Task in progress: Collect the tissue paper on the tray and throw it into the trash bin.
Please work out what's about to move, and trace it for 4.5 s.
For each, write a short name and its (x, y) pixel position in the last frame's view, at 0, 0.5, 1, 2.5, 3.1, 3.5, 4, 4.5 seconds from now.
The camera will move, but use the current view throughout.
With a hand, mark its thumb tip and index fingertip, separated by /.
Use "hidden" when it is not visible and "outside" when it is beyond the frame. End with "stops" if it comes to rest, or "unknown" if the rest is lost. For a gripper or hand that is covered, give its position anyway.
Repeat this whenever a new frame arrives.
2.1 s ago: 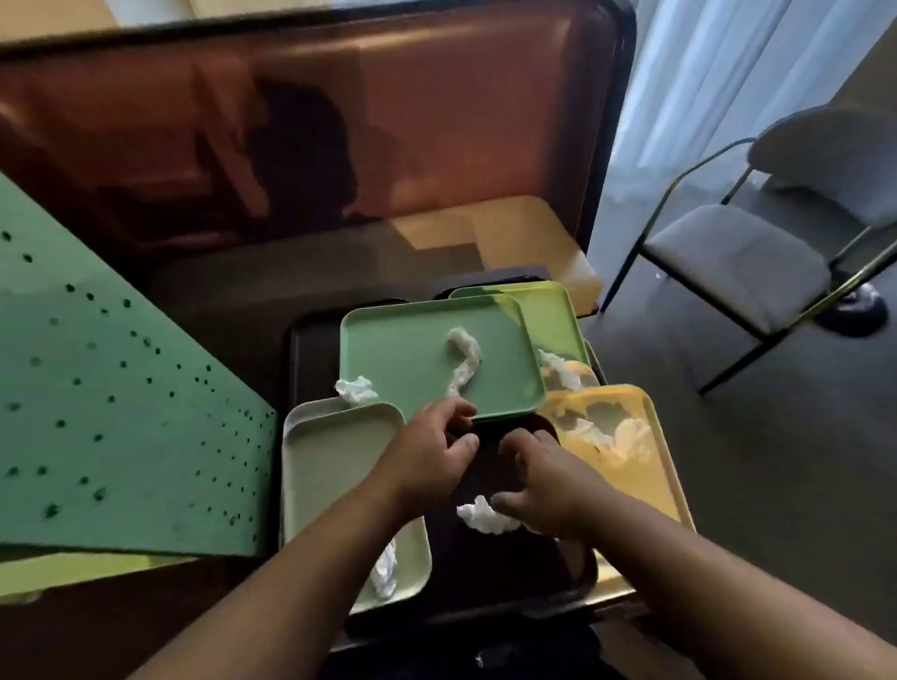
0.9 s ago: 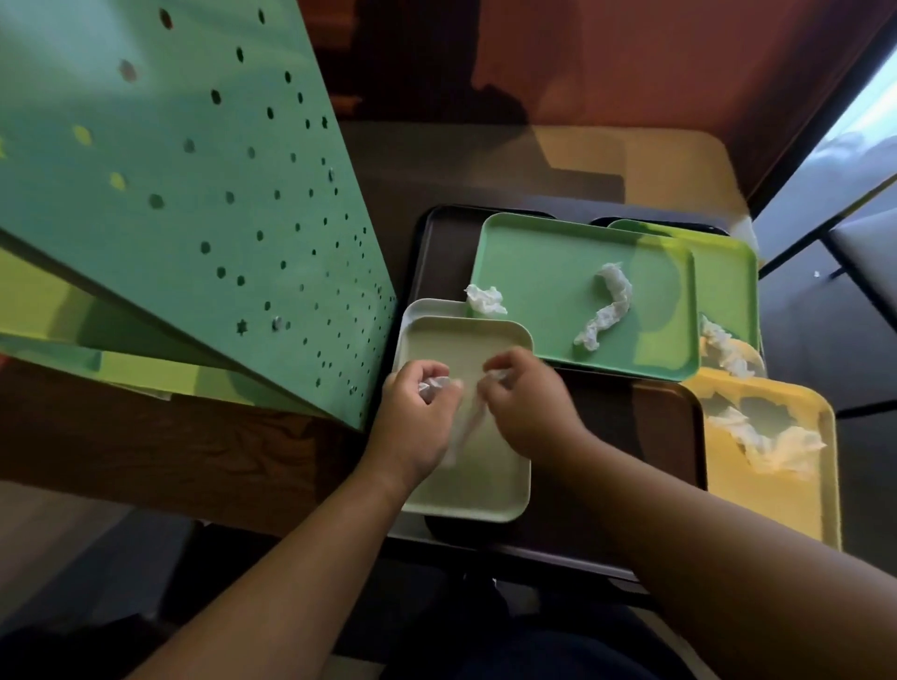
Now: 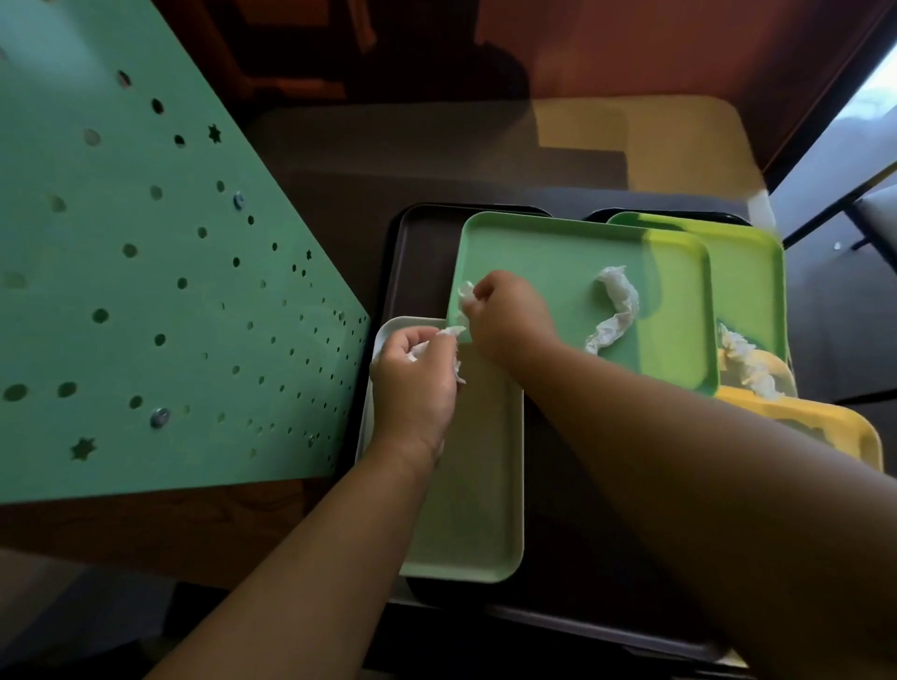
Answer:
crumpled white tissue wad: (437, 346) (536, 397) (639, 414) outside outside (856, 678) hidden hidden
long twisted white tissue: (618, 308) (606, 324) hidden hidden hidden hidden hidden hidden
left hand: (450, 337)/(449, 335) (521, 370)/(533, 356) (656, 383)/(652, 392) outside outside outside/(820, 650) outside/(878, 652) outside
right hand: (467, 299)/(473, 302) (603, 342)/(613, 288) (669, 439)/(674, 385) outside outside outside/(832, 665) outside/(863, 668) outside

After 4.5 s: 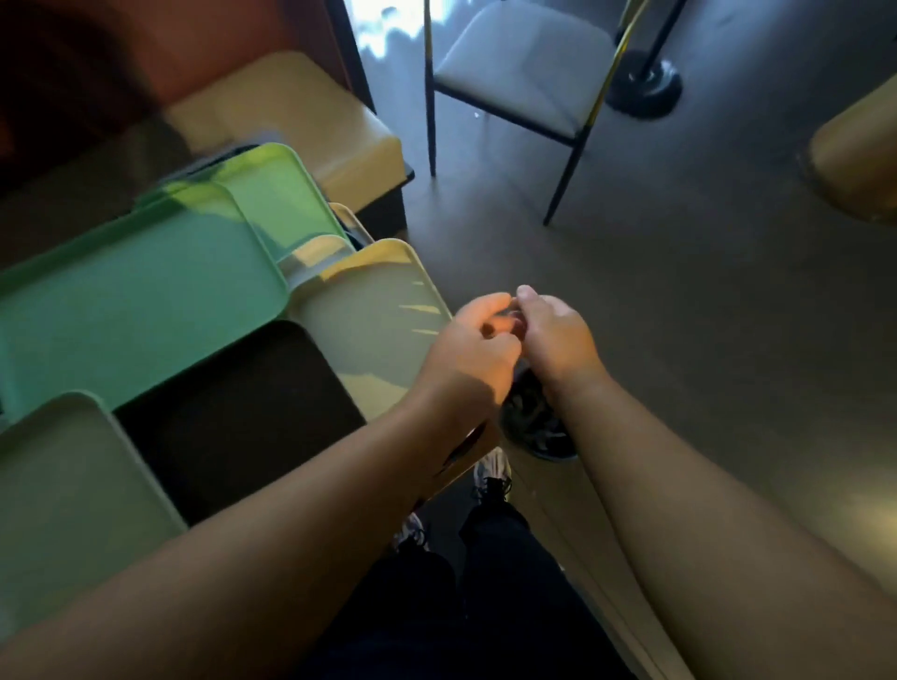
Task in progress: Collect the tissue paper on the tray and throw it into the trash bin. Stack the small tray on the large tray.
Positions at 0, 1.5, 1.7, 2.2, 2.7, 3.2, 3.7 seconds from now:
small beige tray: (376, 329) (52, 510) (46, 523) (28, 561) (105, 488) (165, 449) (202, 419)
small beige tray: (70, 505) (70, 505) (70, 505) (83, 551) (219, 582) hidden hidden
left hand: (505, 342)/(523, 309) outside outside (13, 631)/outside (29, 545)/(55, 519) (89, 499)/(79, 464) (56, 460)/(65, 469)
right hand: (524, 293)/(507, 317) (163, 447)/(167, 446) (160, 462)/(173, 451) (135, 525)/(104, 520) (215, 433)/(154, 413) (270, 413)/(239, 380) (228, 339)/(226, 333)

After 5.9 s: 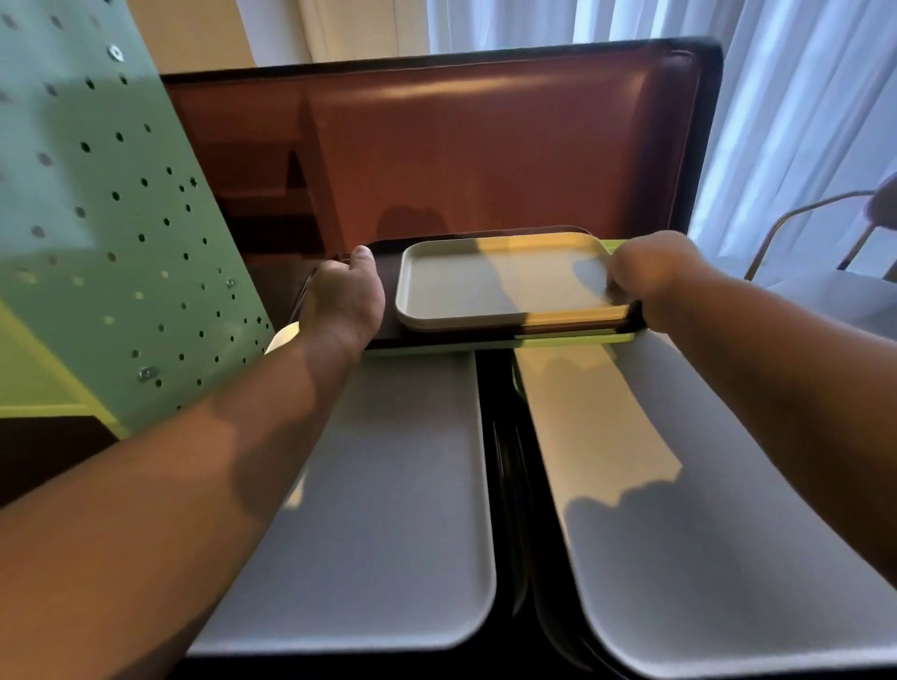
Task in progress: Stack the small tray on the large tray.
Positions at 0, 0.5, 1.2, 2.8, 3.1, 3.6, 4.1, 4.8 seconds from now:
small beige tray: (507, 280) (578, 285) (739, 402) (731, 343) (744, 349) (702, 350) (693, 347) (737, 291)
small beige tray: (512, 325) (578, 360) hidden (726, 446) (717, 446) (701, 445) hidden hidden
dark brown tray: (385, 301) (372, 316) (508, 413) outside outside outside outside (603, 286)
green tray: (505, 344) (553, 385) (695, 503) (760, 481) (750, 513) (732, 480) (710, 476) (669, 393)
white tray: (687, 491) (687, 491) (687, 491) (708, 467) (673, 484) (698, 464) (683, 464) (668, 400)
left hand: (358, 243)/(369, 279) (330, 271)/(350, 276) (645, 392)/(634, 397) (632, 389)/(649, 369) (608, 342)/(619, 347) (573, 355)/(556, 355) (584, 317)/(561, 318) (516, 276)/(525, 304)
right hand: (615, 270)/(613, 272) (707, 270)/(693, 289) (872, 450)/(833, 415) outside outside outside/(879, 367) (807, 366)/(761, 400) (814, 338)/(757, 338)

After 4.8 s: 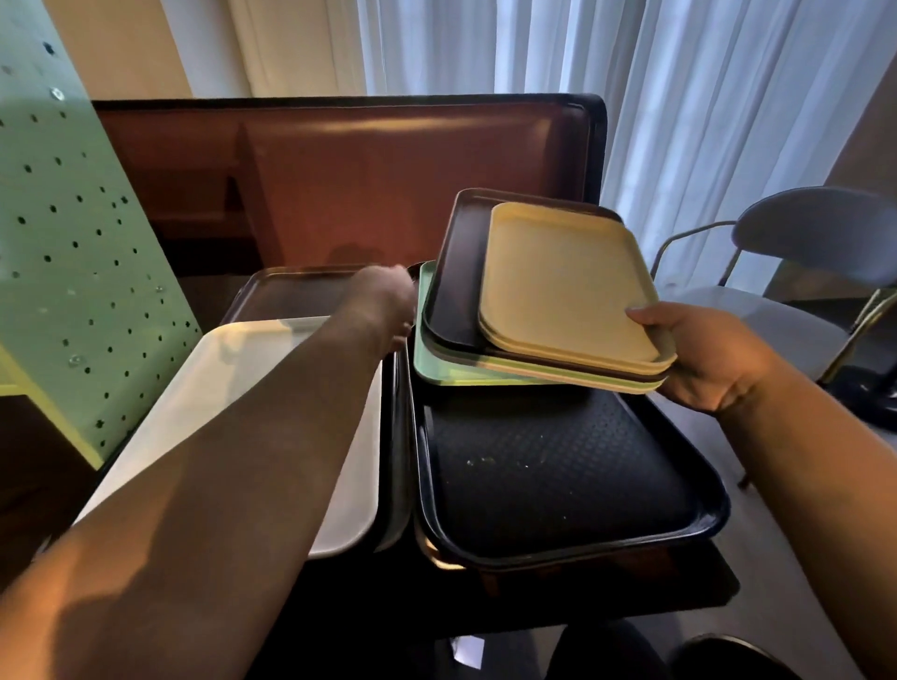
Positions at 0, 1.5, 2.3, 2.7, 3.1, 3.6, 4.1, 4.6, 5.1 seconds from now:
small beige tray: (572, 287) (432, 292) (312, 326) (315, 359) (318, 359) (310, 361) (305, 329) (317, 347) (327, 340)
dark brown tray: (460, 280) (263, 299) (120, 351) (135, 378) (148, 390) (140, 393) (124, 343) (149, 371) (148, 344)
green tray: (533, 369) (408, 369) (308, 442) (293, 476) (297, 474) (294, 479) (275, 441) (302, 481) (295, 485)
lime green tray: (451, 365) (409, 407) (318, 471) (293, 507) (300, 504) (298, 506) (289, 464) (304, 504) (299, 506)
white tray: (540, 379) (424, 374) (342, 434) (323, 467) (324, 469) (321, 472) (309, 435) (332, 473) (328, 477)
white tray: (238, 407) (238, 407) (238, 407) (238, 407) (238, 407) (268, 484) (284, 452) (350, 479) (339, 483)
left hand: (410, 279)/(421, 302) (274, 365)/(261, 354) (134, 396)/(171, 409) (36, 399)/(93, 446) (97, 485)/(101, 486) (62, 454)/(71, 458) (43, 399)/(74, 398) (126, 373)/(186, 380) (71, 382)/(181, 333)
right hand: (619, 319)/(590, 323) (527, 309)/(512, 299) (407, 341)/(374, 326) (384, 384)/(348, 381) (375, 388)/(345, 369) (361, 392)/(338, 369) (375, 347)/(346, 340) (394, 352)/(374, 344) (396, 364)/(371, 361)

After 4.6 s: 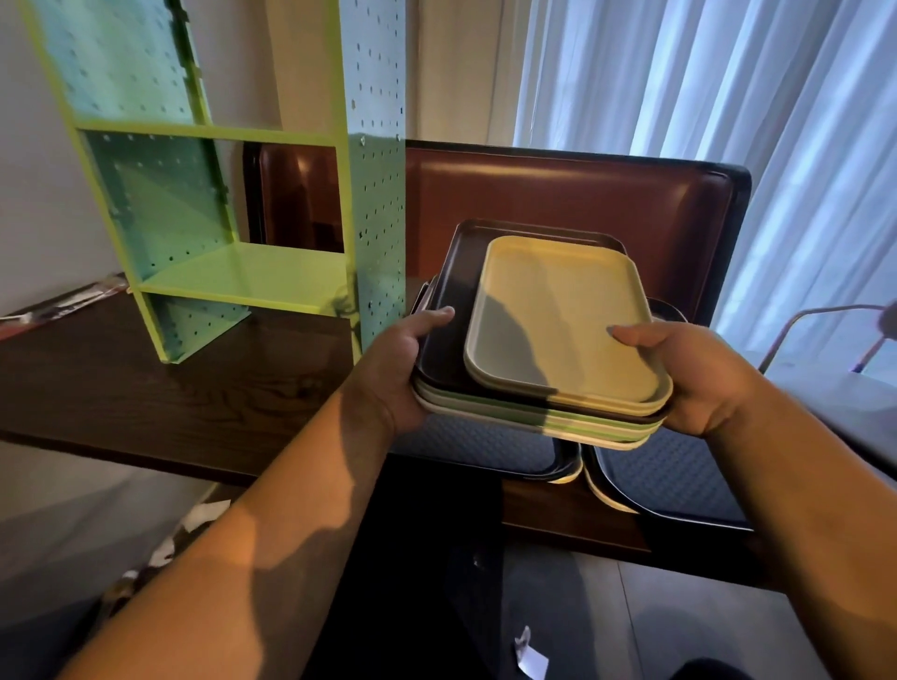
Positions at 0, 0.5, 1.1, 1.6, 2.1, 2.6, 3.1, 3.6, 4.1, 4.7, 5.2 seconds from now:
small beige tray: (563, 320) (573, 316) (571, 317) (582, 329) (589, 324) (566, 318) (560, 312) (601, 292) (610, 299) (592, 276) (653, 322)
dark brown tray: (451, 315) (457, 298) (451, 302) (467, 315) (473, 293) (453, 323) (445, 335) (504, 282) (518, 287) (489, 262) (529, 305)
green tray: (533, 409) (529, 410) (536, 395) (541, 421) (539, 398) (542, 403) (544, 376) (567, 358) (577, 354) (554, 337) (602, 400)
lime green tray: (533, 425) (530, 425) (536, 411) (538, 433) (536, 416) (542, 419) (542, 395) (566, 371) (576, 366) (553, 350) (600, 413)
white tray: (533, 418) (530, 418) (536, 403) (539, 428) (537, 408) (542, 411) (543, 386) (566, 365) (577, 360) (553, 344) (601, 406)
white tray: (530, 433) (522, 428) (477, 404) (502, 432) (526, 423) (542, 428) (543, 402) (565, 378) (576, 374) (553, 357) (599, 422)
dark brown tray: (470, 286) (470, 286) (470, 286) (470, 286) (470, 286) (470, 286) (470, 286) (470, 286) (487, 321) (459, 289) (603, 404)
left hand: (453, 311)/(484, 323) (428, 309)/(465, 297) (423, 318)/(454, 314) (424, 332)/(463, 334) (429, 307)/(479, 301) (460, 339)/(488, 353) (493, 286)/(509, 332) (471, 286)/(462, 312) (423, 329)/(417, 324) (406, 286)/(400, 294) (500, 325)/(505, 340)
right hand: (609, 335)/(588, 329) (620, 340)/(586, 340) (612, 339)/(595, 347) (623, 350)/(600, 353) (626, 350)/(601, 357) (622, 317)/(577, 324) (618, 319)/(580, 314) (638, 308)/(620, 298) (645, 314)/(629, 300) (633, 294)/(612, 276) (703, 334)/(667, 321)

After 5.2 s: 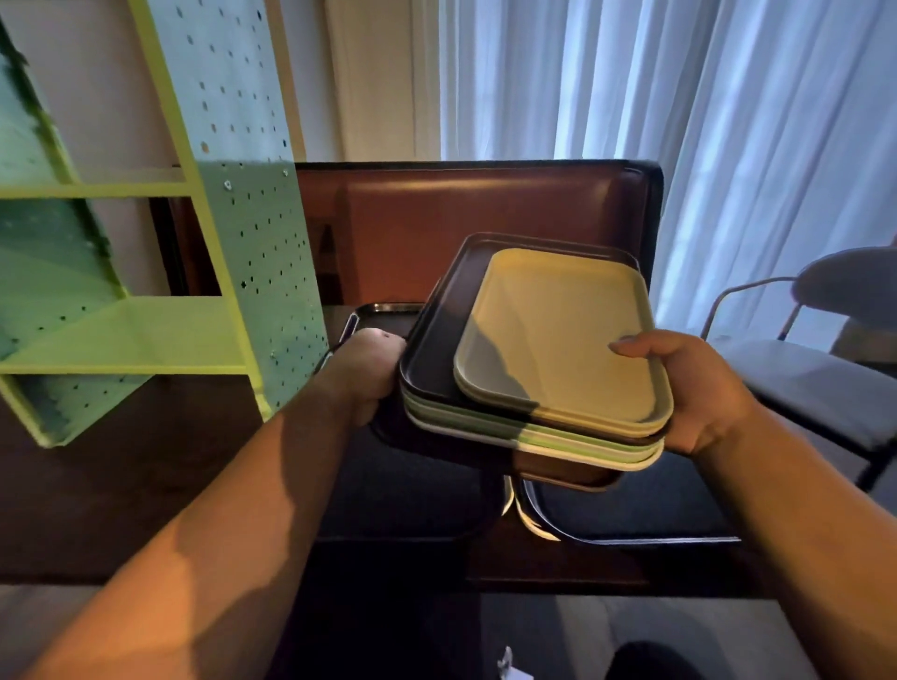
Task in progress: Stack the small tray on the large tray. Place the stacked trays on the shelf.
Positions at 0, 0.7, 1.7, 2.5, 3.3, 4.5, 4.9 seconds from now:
small beige tray: (561, 339) (664, 332) (677, 383) (659, 390) outside outside outside
dark brown tray: (437, 336) (638, 183) (685, 231) (677, 235) outside outside outside
green tray: (521, 426) hidden hidden hidden outside outside outside
lime green tray: (521, 440) hidden hidden hidden outside outside outside
white tray: (521, 433) hidden hidden hidden outside outside outside
white tray: (521, 450) hidden hidden hidden outside outside outside
dark brown tray: (491, 456) hidden hidden hidden outside outside outside
left hand: (411, 361)/(418, 375) (583, 358)/(568, 321) (599, 343)/(568, 317) (611, 392)/(580, 371) outside outside outside
right hand: (609, 347)/(574, 337) (717, 341)/(714, 279) (765, 336)/(781, 301) (714, 406)/(725, 374) outside outside outside

